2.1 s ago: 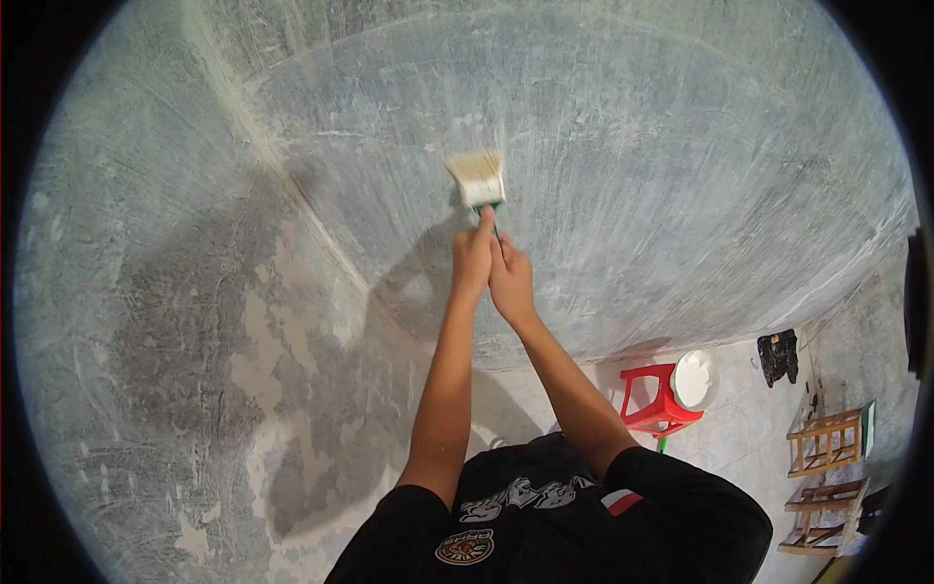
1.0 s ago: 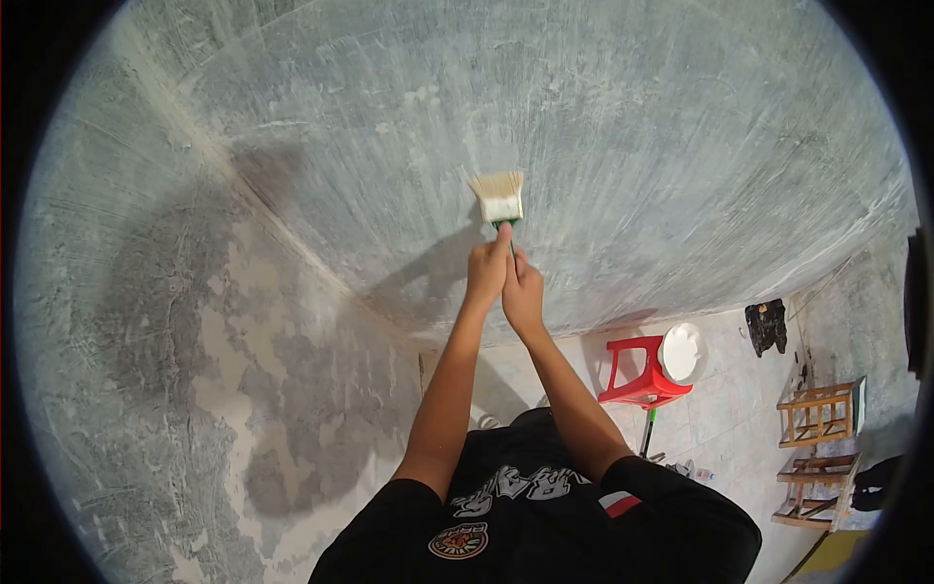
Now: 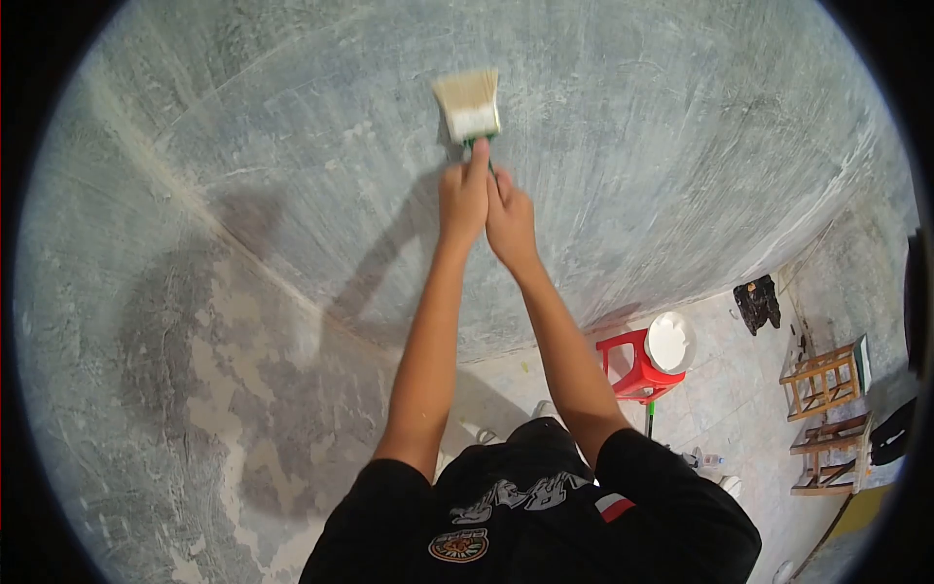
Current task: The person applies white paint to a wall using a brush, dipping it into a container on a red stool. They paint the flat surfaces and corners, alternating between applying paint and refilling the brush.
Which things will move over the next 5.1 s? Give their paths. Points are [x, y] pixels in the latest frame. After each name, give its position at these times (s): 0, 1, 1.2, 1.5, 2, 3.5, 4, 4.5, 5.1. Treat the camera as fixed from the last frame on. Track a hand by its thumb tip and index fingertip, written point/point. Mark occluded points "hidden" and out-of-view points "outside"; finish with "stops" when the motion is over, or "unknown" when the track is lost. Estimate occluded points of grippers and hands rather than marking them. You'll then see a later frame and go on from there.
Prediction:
green-handled paintbrush: [474, 128] [526, 128] [512, 169] [512, 297] [570, 363] [517, 357] [513, 330] [594, 347] [671, 354]
left hand: [482, 142]/[501, 185] [533, 148]/[561, 192] [521, 183]/[536, 220] [518, 297]/[530, 318] [499, 433]/[492, 450] [501, 382]/[497, 384] [517, 356]/[514, 345] [528, 390]/[530, 394] [561, 380]/[562, 379]
right hand: [487, 175]/[481, 178] [538, 185]/[527, 208] [523, 208]/[517, 225] [519, 314]/[517, 326] [573, 372]/[579, 391] [521, 370]/[521, 383] [517, 343]/[512, 351] [599, 367]/[598, 367] [683, 358]/[689, 351]

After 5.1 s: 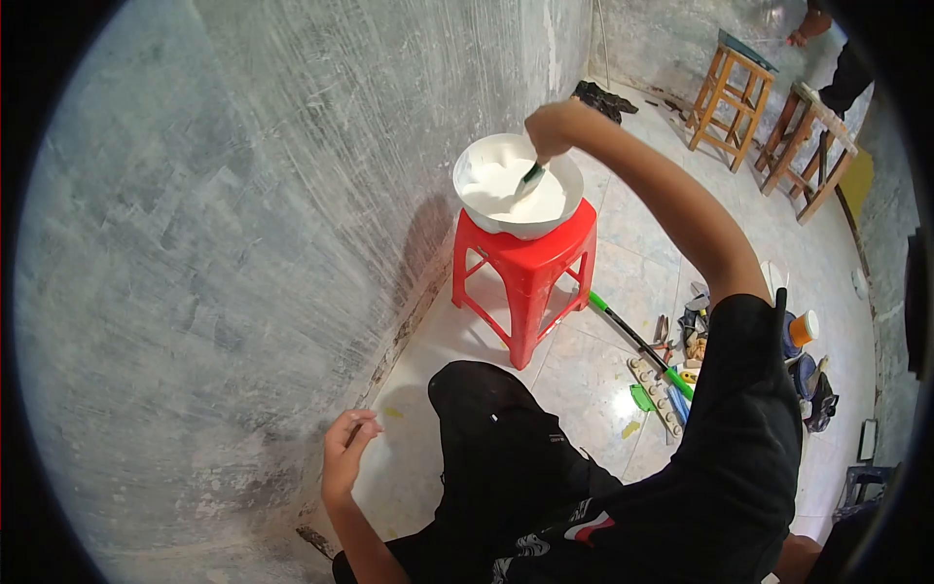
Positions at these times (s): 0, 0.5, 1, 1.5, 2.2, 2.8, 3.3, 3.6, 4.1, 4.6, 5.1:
green-handled paintbrush: [527, 181] [549, 182] [571, 182] [575, 186] [556, 172] [554, 197] [559, 184] [519, 143] [267, 365] [291, 443] [343, 441]
left hand: [369, 423]/[374, 417] [503, 304]/[504, 303] [507, 321]/[505, 319] [520, 332]/[516, 329] [516, 342]/[514, 342] [521, 346]/[517, 342] [520, 351]/[515, 347] [517, 348]/[516, 343] [309, 410]/[310, 387] [301, 458]/[312, 451] [357, 442]/[363, 445]
right hand: [551, 163]/[549, 146] [563, 170]/[587, 170] [591, 168]/[601, 163] [582, 167]/[591, 161] [581, 144]/[566, 140] [571, 172]/[558, 170] [584, 154]/[569, 151] [565, 119]/[547, 113] [306, 378]/[299, 364] [317, 459]/[317, 458] [365, 452]/[366, 453]

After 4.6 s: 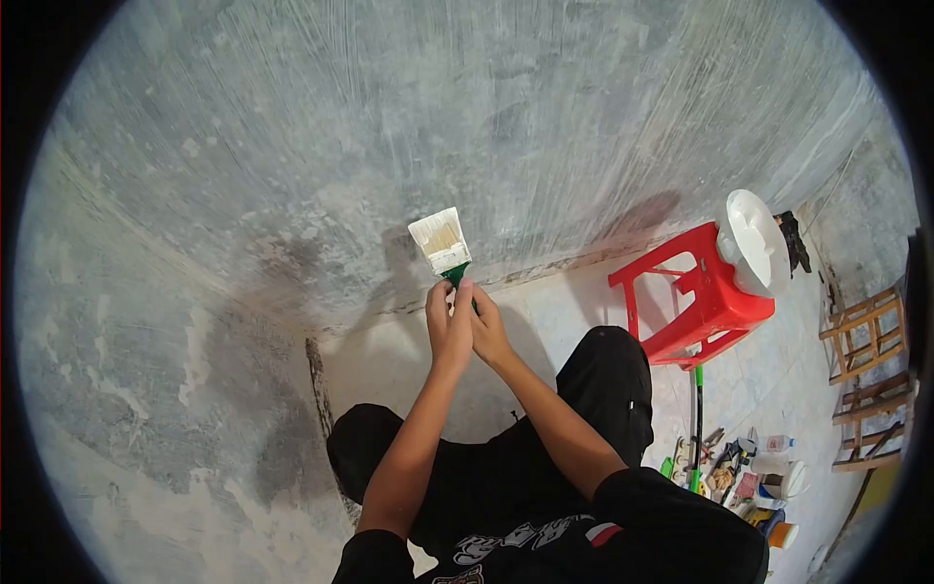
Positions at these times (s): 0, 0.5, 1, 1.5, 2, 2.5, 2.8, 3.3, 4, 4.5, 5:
green-handled paintbrush: [451, 261] [468, 302] [472, 302] [444, 266] [447, 241] [443, 236] [436, 188] [459, 276] [449, 243] [471, 247] [472, 223]
left hand: [455, 282]/[463, 285] [497, 314]/[484, 320] [499, 314]/[486, 321] [449, 283]/[446, 285] [447, 249]/[448, 273] [440, 251]/[451, 270] [435, 206]/[440, 226] [460, 292]/[468, 305] [449, 256]/[449, 272] [469, 264]/[472, 284] [474, 235]/[476, 252]
right hand: [460, 297]/[455, 295] [475, 328]/[471, 329] [477, 327]/[474, 325] [448, 290]/[444, 283] [452, 264]/[444, 273] [450, 266]/[443, 269] [438, 222]/[430, 236] [463, 303]/[458, 316] [453, 267]/[447, 277] [477, 277]/[471, 285] [477, 249]/[472, 268]

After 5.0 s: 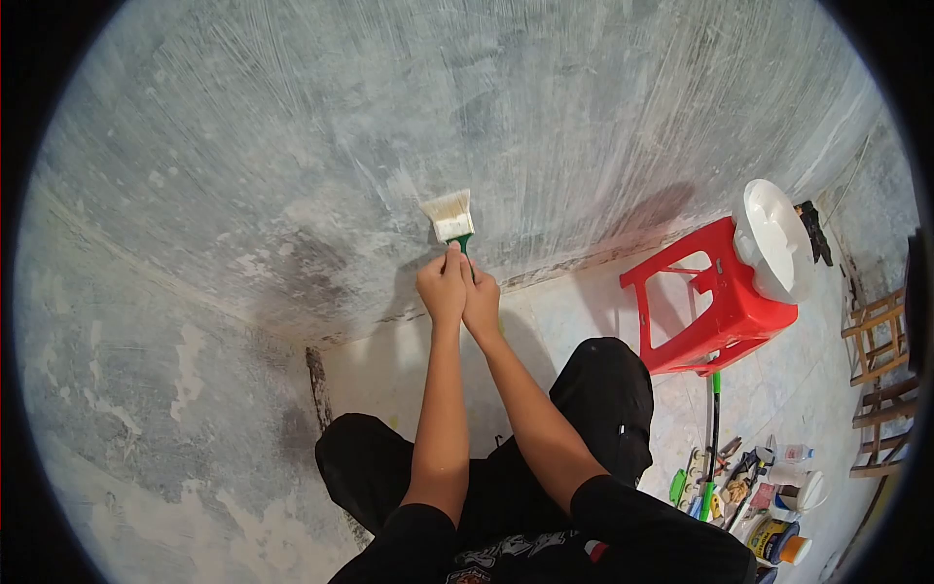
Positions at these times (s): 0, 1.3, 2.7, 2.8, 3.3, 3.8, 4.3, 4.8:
green-handled paintbrush: [455, 229] [436, 291] [408, 266] [421, 294] [275, 143] [389, 265] [330, 181] [404, 263]
left hand: [455, 243]/[461, 261] [435, 299]/[434, 319] [412, 285]/[415, 302] [426, 308]/[423, 323] [281, 182]/[328, 193] [390, 281]/[398, 298] [337, 216]/[353, 250] [408, 279]/[417, 298]
right hand: [461, 258]/[460, 278] [440, 315]/[436, 325] [415, 301]/[410, 308] [426, 323]/[422, 335] [303, 207]/[303, 197] [396, 296]/[393, 304] [348, 240]/[343, 238] [412, 294]/[409, 299]

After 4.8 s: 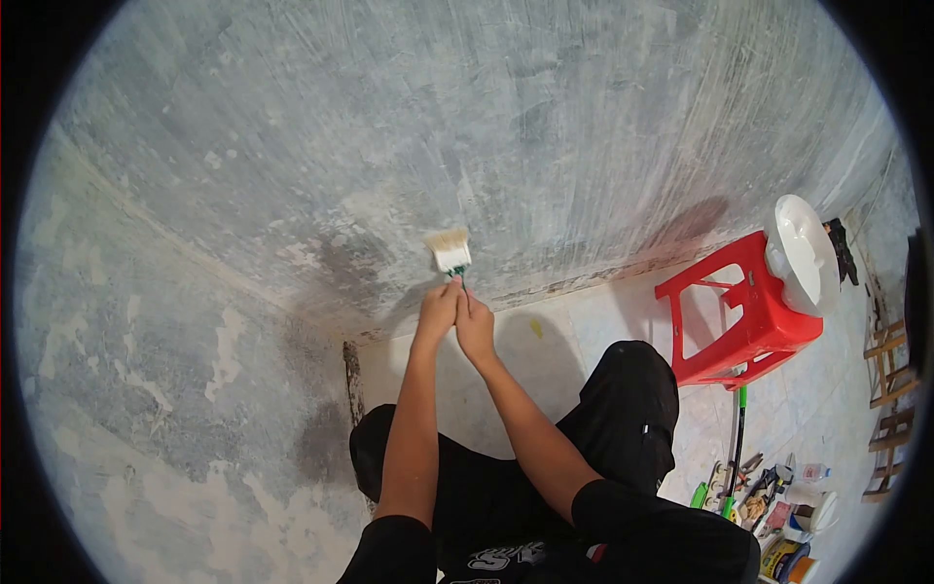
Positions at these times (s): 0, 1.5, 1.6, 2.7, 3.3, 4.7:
green-handled paintbrush: [454, 261] [416, 202] [411, 193] [471, 251] [384, 177] [480, 257]
left hand: [457, 277]/[464, 297] [422, 230]/[428, 263] [420, 222]/[424, 252] [475, 268]/[474, 288] [395, 198]/[412, 228] [484, 271]/[482, 291]
right hand: [461, 292]/[457, 297] [429, 251]/[425, 268] [428, 243]/[423, 260] [477, 283]/[474, 292] [401, 227]/[398, 230] [486, 287]/[481, 297]

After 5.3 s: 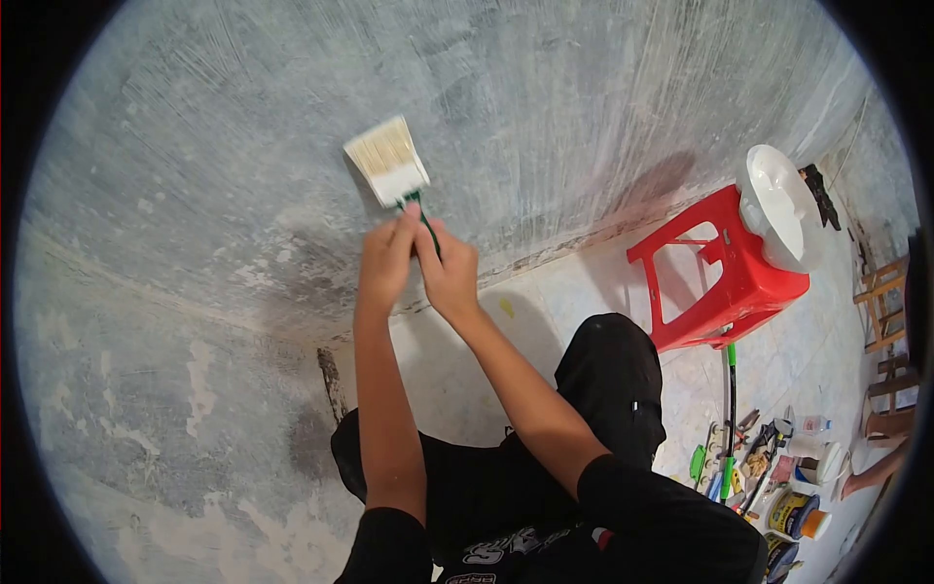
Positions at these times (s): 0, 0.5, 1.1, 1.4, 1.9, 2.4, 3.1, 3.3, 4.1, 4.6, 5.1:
green-handled paintbrush: [400, 185] [470, 249] [687, 162] [827, 207] [820, 230] [826, 235] [819, 252] [820, 249] [839, 237] [823, 238] [820, 246]
left hand: [417, 206]/[435, 231] [477, 261]/[487, 281] [698, 205]/[703, 217] [799, 286]/[790, 286] [758, 318]/[757, 321] [770, 298]/[765, 282] [787, 324]/[784, 265] [788, 331]/[787, 268] [778, 328]/[773, 269] [779, 331]/[776, 271] [792, 341]/[787, 270]
right hand: [421, 228]/[415, 235] [482, 278]/[480, 292] [695, 229]/[682, 237] [850, 237]/[848, 227] [838, 230]/[844, 231] [848, 237]/[852, 244] [836, 243]/[839, 241] [839, 240]/[843, 243] [860, 231]/[870, 234] [854, 241]/[841, 223] [847, 243]/[834, 228]

